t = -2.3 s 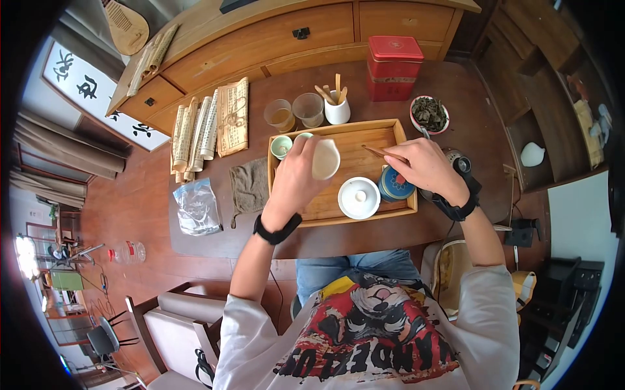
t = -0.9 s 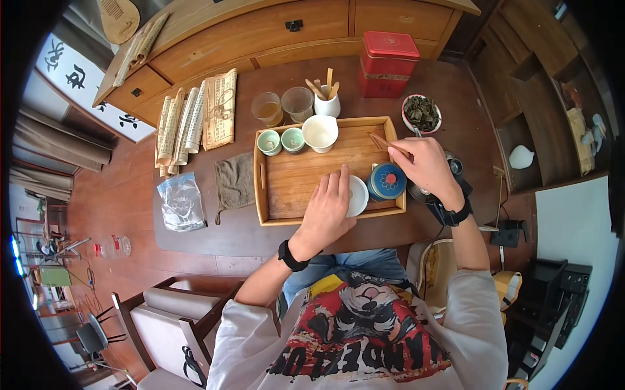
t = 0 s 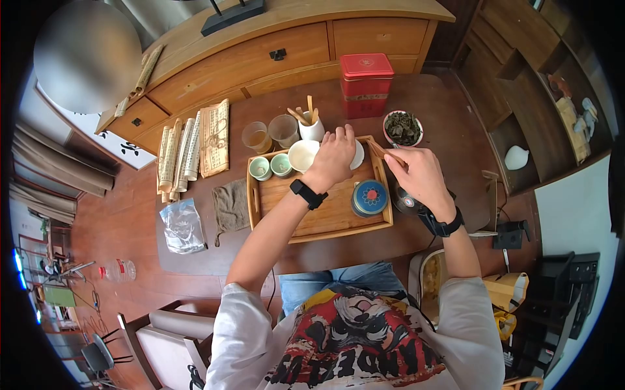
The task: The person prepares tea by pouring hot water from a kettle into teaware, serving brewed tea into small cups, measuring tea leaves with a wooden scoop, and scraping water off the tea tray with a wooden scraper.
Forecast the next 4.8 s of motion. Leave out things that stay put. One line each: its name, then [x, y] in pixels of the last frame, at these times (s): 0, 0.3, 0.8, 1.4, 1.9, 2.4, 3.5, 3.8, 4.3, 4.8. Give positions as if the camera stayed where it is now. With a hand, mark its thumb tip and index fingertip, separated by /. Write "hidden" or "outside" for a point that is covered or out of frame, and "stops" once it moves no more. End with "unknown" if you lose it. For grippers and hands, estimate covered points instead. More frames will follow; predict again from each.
wooden scraper: [377, 148] [373, 150] [278, 207] [272, 222] [261, 223] [308, 227] [284, 189] [299, 202] [277, 223] [265, 231]
left hand: [344, 171]/[347, 127] [339, 168]/[339, 128] [243, 211]/[235, 195] [253, 215]/[246, 202] [254, 215]/[246, 202] [255, 215]/[246, 202] [252, 214]/[245, 199] [252, 215]/[245, 200] [244, 219]/[238, 206] [236, 231]/[229, 219]
right hand: [389, 156]/[386, 154] [386, 158]/[384, 151] [288, 211]/[289, 203] [282, 229]/[280, 224] [277, 223]/[262, 225] [321, 222]/[310, 221] [292, 193]/[295, 190] [307, 204]/[308, 203] [298, 222]/[281, 215] [269, 234]/[263, 226]

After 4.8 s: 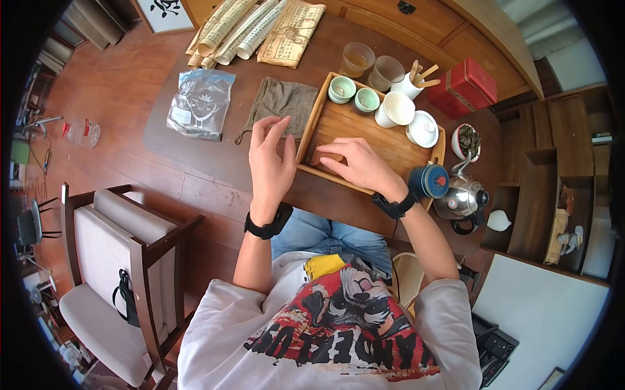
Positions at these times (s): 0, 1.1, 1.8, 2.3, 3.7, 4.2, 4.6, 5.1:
wooden scraper: [319, 156] [347, 166] [365, 140] [377, 172] [362, 131] [390, 188] [379, 191] [377, 188]
left hand: [289, 138]/[289, 120] [294, 143]/[294, 125] [305, 148]/[307, 129] [310, 152]/[311, 133] [308, 156]/[308, 138] [389, 180]/[396, 153] [423, 197]/[456, 180] [417, 192]/[451, 182]
right hand: [324, 162]/[318, 149] [353, 176]/[351, 164] [364, 145]/[366, 139] [388, 181]/[390, 176] [370, 143]/[373, 143] [386, 200]/[388, 189] [381, 203]/[383, 196] [380, 204]/[384, 195]

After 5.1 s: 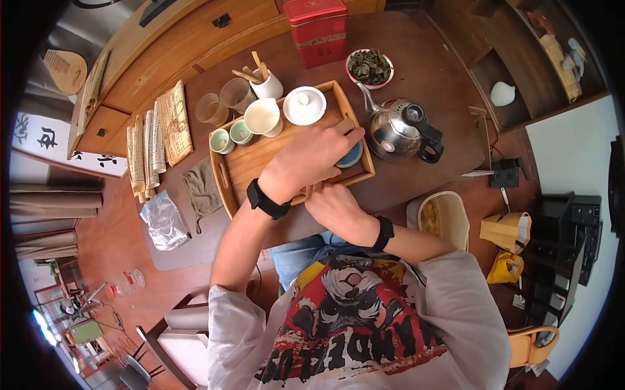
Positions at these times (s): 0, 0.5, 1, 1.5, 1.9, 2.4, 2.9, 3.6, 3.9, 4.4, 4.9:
wooden scraper: [308, 190] [309, 187] [308, 185] [332, 143] [330, 119] [337, 169] [330, 135] [319, 151] [340, 176] [300, 181] [341, 165]
blue lidded tea canister: [348, 152] [348, 150] [262, 163] [235, 161] [231, 159] stops
left hand: [333, 170]/[359, 132] [328, 168]/[353, 133] [260, 182]/[259, 142] [234, 181]/[225, 146] [233, 179]/[220, 141] [257, 195]/[247, 170] [280, 208]/[276, 193] [282, 211]/[278, 197] stops
right hand: [321, 201]/[319, 190] [322, 199]/[319, 185] [321, 198]/[317, 181] [347, 148]/[345, 141] [343, 126]/[341, 124] [352, 170]/[351, 164] [346, 142]/[346, 138] [340, 158]/[336, 150] [362, 180]/[344, 166] [327, 177]/[298, 174] [367, 160]/[338, 155]

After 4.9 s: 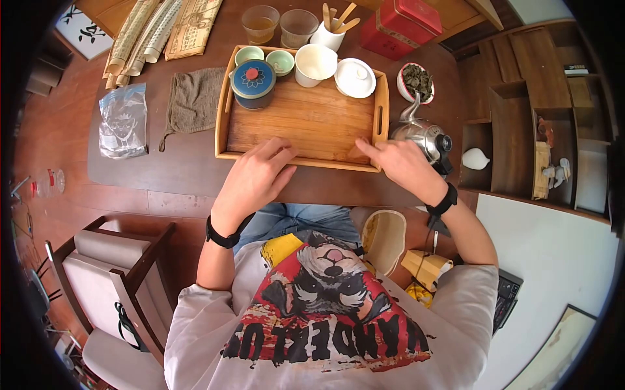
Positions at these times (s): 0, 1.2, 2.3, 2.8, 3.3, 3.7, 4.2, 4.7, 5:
wooden scraper: [358, 149] [320, 130] [299, 142] [338, 147] [361, 150] [365, 151] [361, 153] [423, 76] [448, 71]
left hand: [290, 170]/[293, 154] [328, 158]/[320, 129] [282, 148]/[291, 132] [322, 153]/[331, 138] [346, 155]/[354, 143] [354, 157]/[360, 145] [353, 149]/[353, 144] [412, 77]/[411, 70] [439, 66]/[442, 58]
right hand: [384, 157]/[361, 139] [328, 157]/[328, 135] [390, 163]/[391, 151] [394, 167]/[394, 153] [399, 170]/[400, 155] [398, 172]/[402, 160] [401, 175]/[404, 163] [402, 178]/[405, 167] [403, 178]/[407, 169]

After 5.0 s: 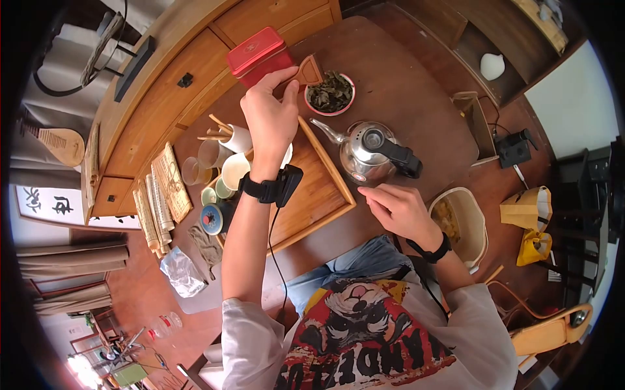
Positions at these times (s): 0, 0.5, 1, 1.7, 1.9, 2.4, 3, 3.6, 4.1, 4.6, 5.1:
wooden scraper: [309, 72] [317, 77] [294, 161] [302, 158] [313, 174] [332, 204] [306, 177] [311, 158] [317, 166] [307, 165] [299, 165]
stainless steel kettle: [369, 151] [369, 151] [369, 150] [386, 136] stops
left hand: [293, 82]/[291, 70] [302, 81]/[302, 69] [291, 165]/[289, 157] [302, 175]/[305, 171] [310, 194]/[315, 184] [327, 220]/[330, 210] [297, 173]/[292, 165] [302, 169]/[298, 155] [303, 181]/[306, 171] [315, 203]/[318, 194] [309, 185]/[309, 174]
right hand: [371, 200]/[364, 190] [389, 183]/[382, 172] [414, 145]/[409, 148] [442, 127]/[428, 138] [441, 128]/[427, 137] [439, 127]/[425, 134] [359, 167]/[346, 166] [322, 160]/[314, 154] [319, 165]/[320, 162] [330, 186]/[327, 183] [325, 163]/[313, 159]

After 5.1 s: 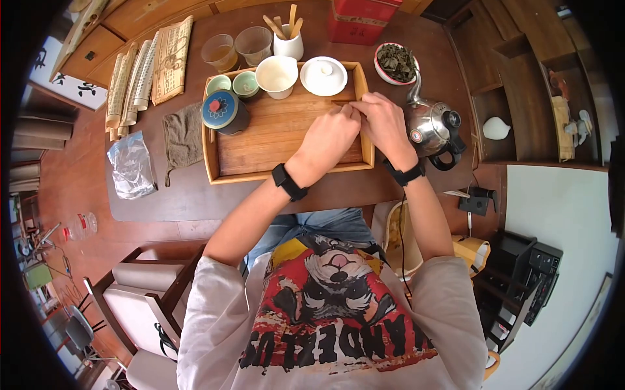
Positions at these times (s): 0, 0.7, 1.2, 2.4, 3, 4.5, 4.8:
wooden scraper: [343, 103] [308, 131] [282, 153] [349, 149] [351, 148] [419, 51] [415, 53]
left hand: [342, 127]/[348, 118] [337, 148]/[342, 139] [269, 157]/[273, 143] [333, 157]/[338, 143] [339, 156]/[344, 142] [404, 52]/[416, 39] [394, 57]/[405, 47]
right hand: [363, 117]/[355, 107] [352, 150]/[351, 144] [358, 139]/[352, 130] [381, 139]/[377, 132] [387, 139]/[384, 130] [407, 152]/[406, 144] [404, 154]/[403, 145]

